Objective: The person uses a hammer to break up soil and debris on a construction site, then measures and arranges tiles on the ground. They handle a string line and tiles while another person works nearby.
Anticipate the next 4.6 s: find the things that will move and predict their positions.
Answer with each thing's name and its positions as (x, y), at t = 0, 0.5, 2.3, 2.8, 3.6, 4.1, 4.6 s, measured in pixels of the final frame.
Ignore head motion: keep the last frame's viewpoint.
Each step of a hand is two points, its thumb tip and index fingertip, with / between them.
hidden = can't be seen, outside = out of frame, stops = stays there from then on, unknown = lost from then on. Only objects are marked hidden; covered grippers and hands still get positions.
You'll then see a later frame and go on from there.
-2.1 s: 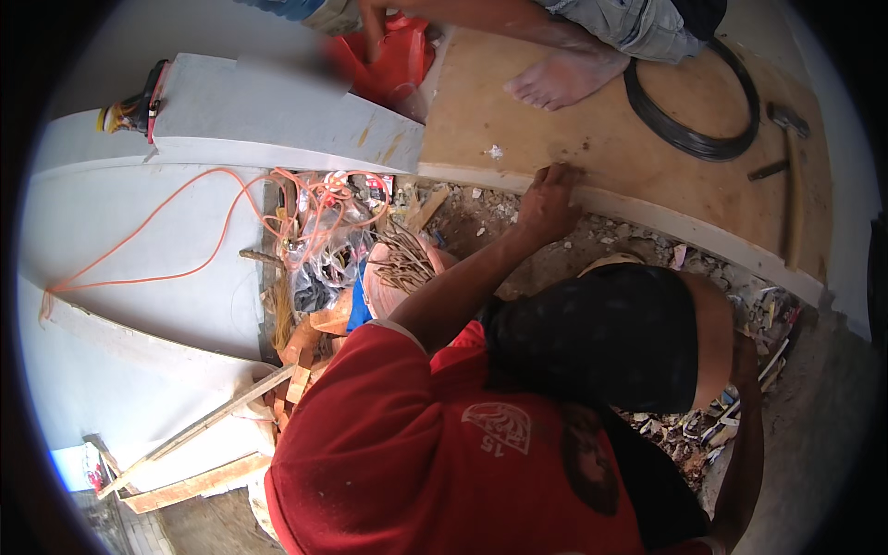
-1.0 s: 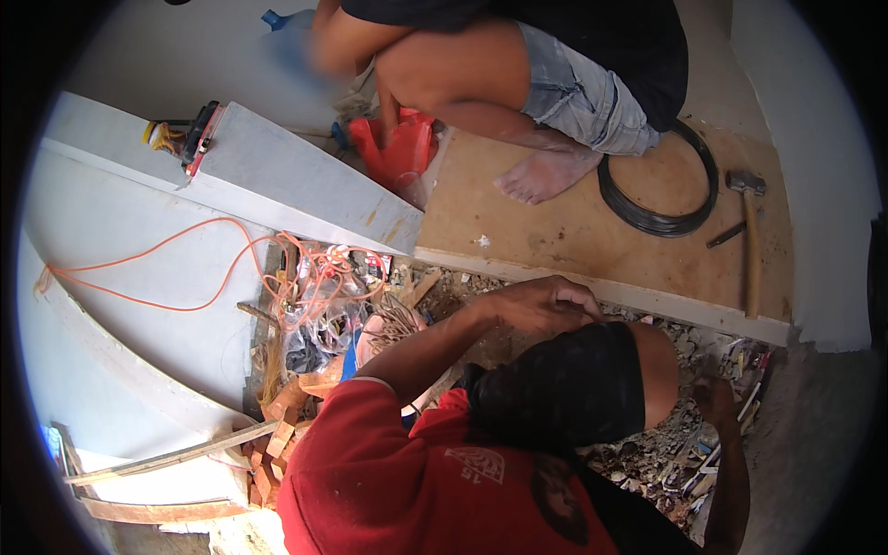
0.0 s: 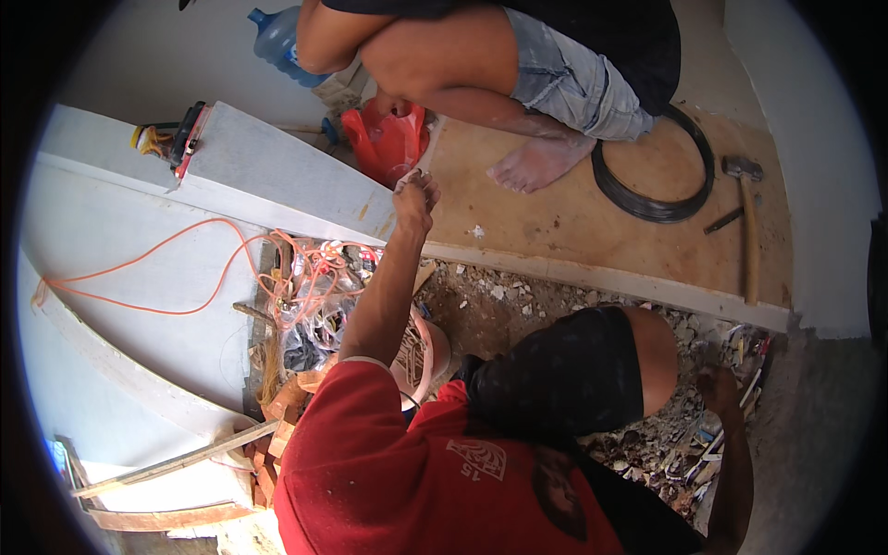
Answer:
metal nail: hidden hidden (399, 163) (681, 257) (709, 393) (712, 402) (708, 395)
white string line: hidden hidden hidden hidden (610, 548) (603, 543) (628, 529)
left hand: (415, 171)/(418, 168) (409, 173)/(411, 173) (401, 172)/(407, 162) (684, 262)/(696, 235) (706, 394)/(701, 395) (711, 409)/(709, 398) (711, 401)/(703, 390)
right hand: (702, 380)/(701, 375) (699, 381)/(699, 377) (695, 387)/(694, 373) (716, 378)/(712, 374) (712, 432)/(712, 424) (702, 420)/(701, 414) (701, 416)/(704, 410)

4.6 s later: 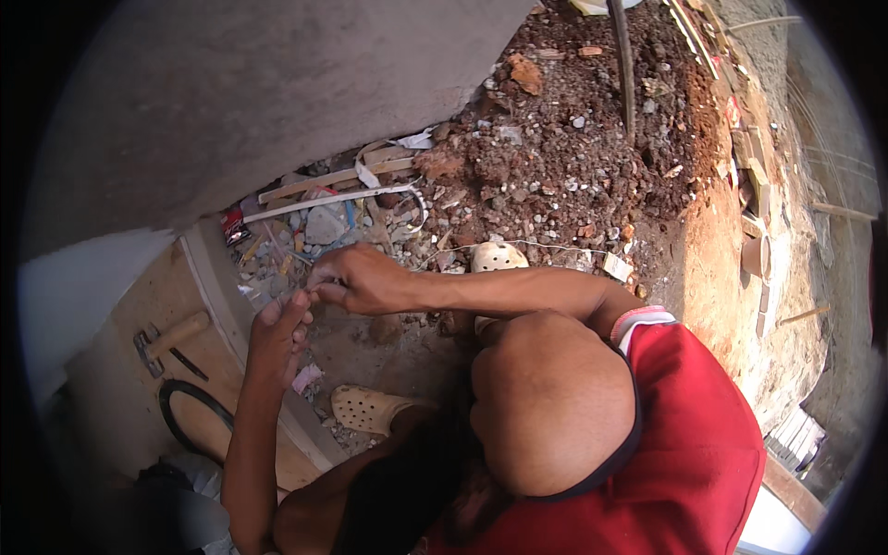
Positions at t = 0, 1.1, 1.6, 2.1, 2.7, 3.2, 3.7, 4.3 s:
white string line: (520, 243) (449, 255) (517, 246) (325, 284) (311, 278) (323, 270) (320, 275) (313, 277)
left hand: (301, 291)/(303, 301) (314, 302)/(322, 302) (318, 308)/(317, 308) (311, 286)/(308, 284) (306, 285)/(313, 283) (317, 289)/(318, 289) (318, 296)/(309, 258) (294, 290)/(298, 262)
right hand: (322, 295)/(316, 288) (326, 294)/(321, 290) (332, 298)/(324, 297) (334, 282)/(332, 285) (322, 284)/(316, 276) (339, 263)/(334, 268) (327, 268)/(330, 267) (330, 285)/(319, 265)

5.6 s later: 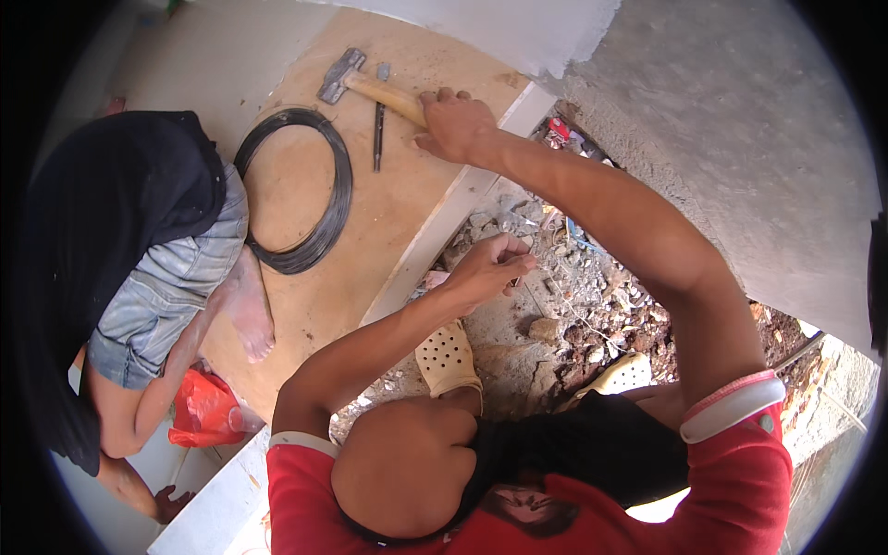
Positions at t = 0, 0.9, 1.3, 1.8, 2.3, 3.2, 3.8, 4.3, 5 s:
wooden-handled hammer: (377, 92) (644, 286) (633, 283) (603, 222) (593, 207) (581, 224) (570, 243) (589, 207) (576, 225)
metal nail: (520, 255) (560, 131) (567, 124) (565, 127) (571, 128) stops
white string line: (572, 312) (605, 195) (638, 267) (649, 341) (648, 339) (652, 354) (652, 354) (646, 333) (657, 368)
left hand: (536, 262)/(530, 261) (569, 150)/(563, 144) (573, 138)/(566, 132) (574, 138)/(566, 131) (581, 137)/(570, 131) stops
right hand: (417, 140)/(430, 110) (633, 326)/(644, 321) (633, 309)/(645, 289) (602, 238)/(620, 212) (595, 227)/(612, 208) (579, 240)/(590, 212) (574, 254)/(583, 219) (589, 228)/(604, 199) (572, 249)/(582, 211)

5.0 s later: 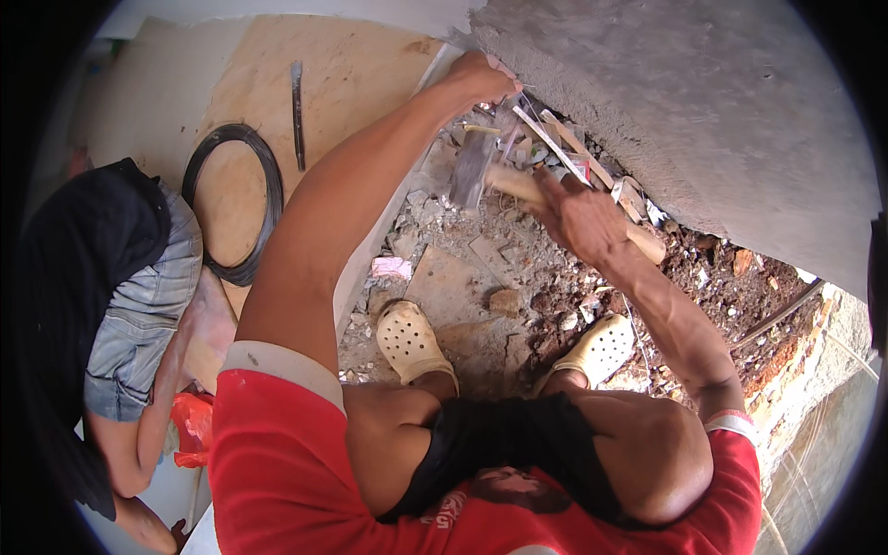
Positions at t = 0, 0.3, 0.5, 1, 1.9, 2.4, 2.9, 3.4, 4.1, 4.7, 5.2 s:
wooden-handled hammer: (524, 187) (505, 209) (528, 168) (512, 203) (356, 68) (357, 73) (462, 129) stops
white string line: (638, 333) (555, 148) (545, 127) (548, 140) (610, 262) (539, 112) (546, 110) (553, 109) (694, 259) (663, 286) (705, 336)
small white string winder block: hidden hidden hidden hidden hidden hidden hidden hidden (710, 389) (710, 389) (714, 412)
left hand: (520, 90)/(511, 86) (515, 88)/(506, 84) (520, 90)/(510, 87) (516, 90)/(507, 87) (522, 85)/(515, 84) (513, 81)/(515, 87) (522, 91)/(517, 90) (503, 77)/(500, 87) (487, 225)/(468, 178) (654, 261)/(649, 243) (704, 351)/(679, 314)
right hand: (522, 213)/(530, 172) (517, 230)/(521, 190) (532, 196)/(543, 164) (519, 221)/(524, 182) (403, 96)/(405, 79) (385, 104)/(385, 94) (490, 87)/(498, 75) (601, 136)/(589, 141) (732, 311)/(725, 310) (714, 357)/(726, 371) (699, 394)/(697, 390)

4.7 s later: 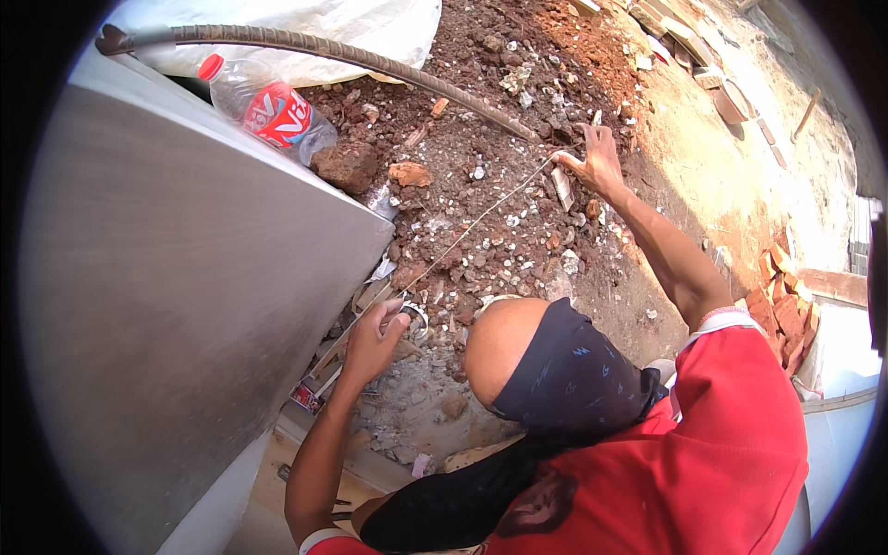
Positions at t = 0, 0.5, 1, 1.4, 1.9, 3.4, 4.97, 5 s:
white string line: (465, 233) (504, 218) (764, 230) (714, 198) (779, 118) hidden hidden hidden
small white string winder block: (562, 187) (613, 186) hidden (839, 165) hidden hidden hidden hidden
left hand: (407, 320)/(400, 303) (430, 397)/(415, 382) (733, 139)/(742, 161) (670, 216)/(694, 222) (702, 145)/(710, 136) unknown
right hand: (554, 155)/(578, 126) (586, 204)/(585, 199) (858, 223)/(830, 205) (812, 175)/(789, 168) (835, 131)/(821, 132) unknown

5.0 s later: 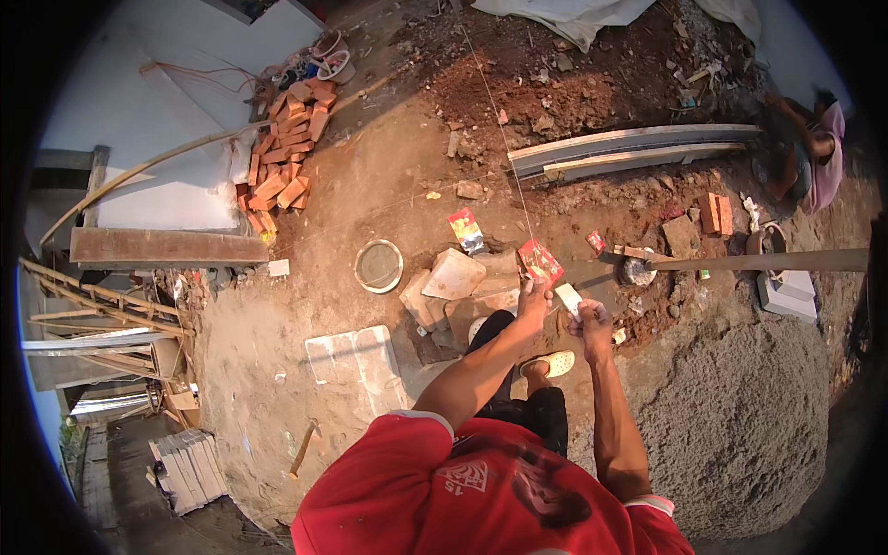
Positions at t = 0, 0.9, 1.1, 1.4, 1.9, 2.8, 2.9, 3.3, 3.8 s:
white string line: (505, 150) (408, 138) (402, 131) (390, 126) (435, 64) (417, 53) (416, 50) (415, 51) (421, 55)
small white string winder block: (570, 300) (392, 312) (374, 334) (337, 347) hidden hidden hidden hidden hidden
left hand: (537, 273)/(545, 275) (384, 283)/(392, 296) (363, 324)/(367, 331) (320, 331)/(326, 344) (320, 171)/(321, 178) (328, 125)/(328, 133) (328, 123)/(329, 131) (344, 111)/(345, 120) (344, 128)/(347, 139)
right hand: (580, 300)/(577, 302) (524, 194)/(526, 198) (525, 96)/(530, 104) (481, 34)/(483, 38) outside unknown

